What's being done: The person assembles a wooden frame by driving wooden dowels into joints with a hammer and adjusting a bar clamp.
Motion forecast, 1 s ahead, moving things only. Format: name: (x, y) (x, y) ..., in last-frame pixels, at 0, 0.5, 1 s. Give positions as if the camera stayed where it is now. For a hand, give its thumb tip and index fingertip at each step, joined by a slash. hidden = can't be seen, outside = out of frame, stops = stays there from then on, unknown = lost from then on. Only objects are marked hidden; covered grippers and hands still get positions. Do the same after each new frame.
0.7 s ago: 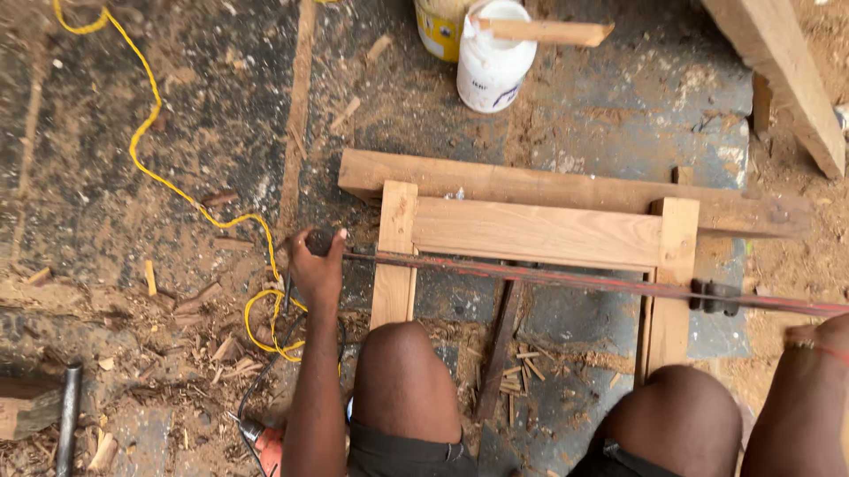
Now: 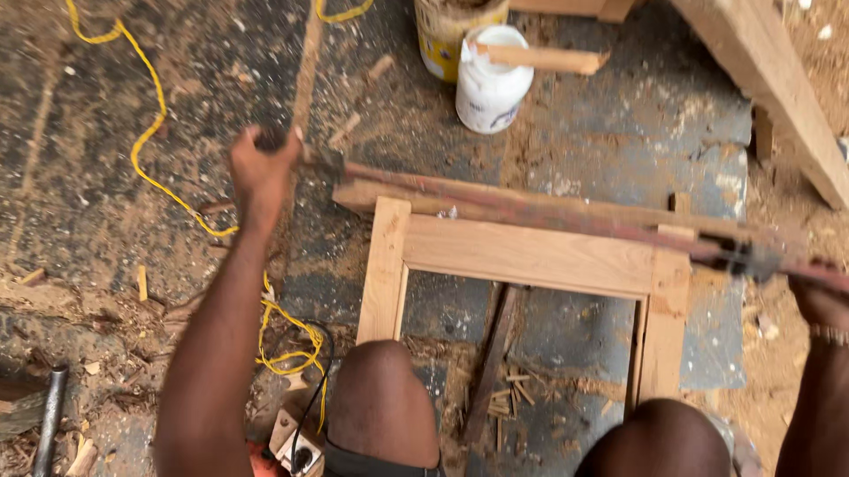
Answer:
long red metal bar clamp: (557, 213) (520, 134) (530, 158)
left hand: (295, 134)/(284, 137) (317, 89)/(304, 88) (319, 125)/(303, 108)
right hand: outside (686, 110)/(694, 112) (749, 167)/(760, 158)

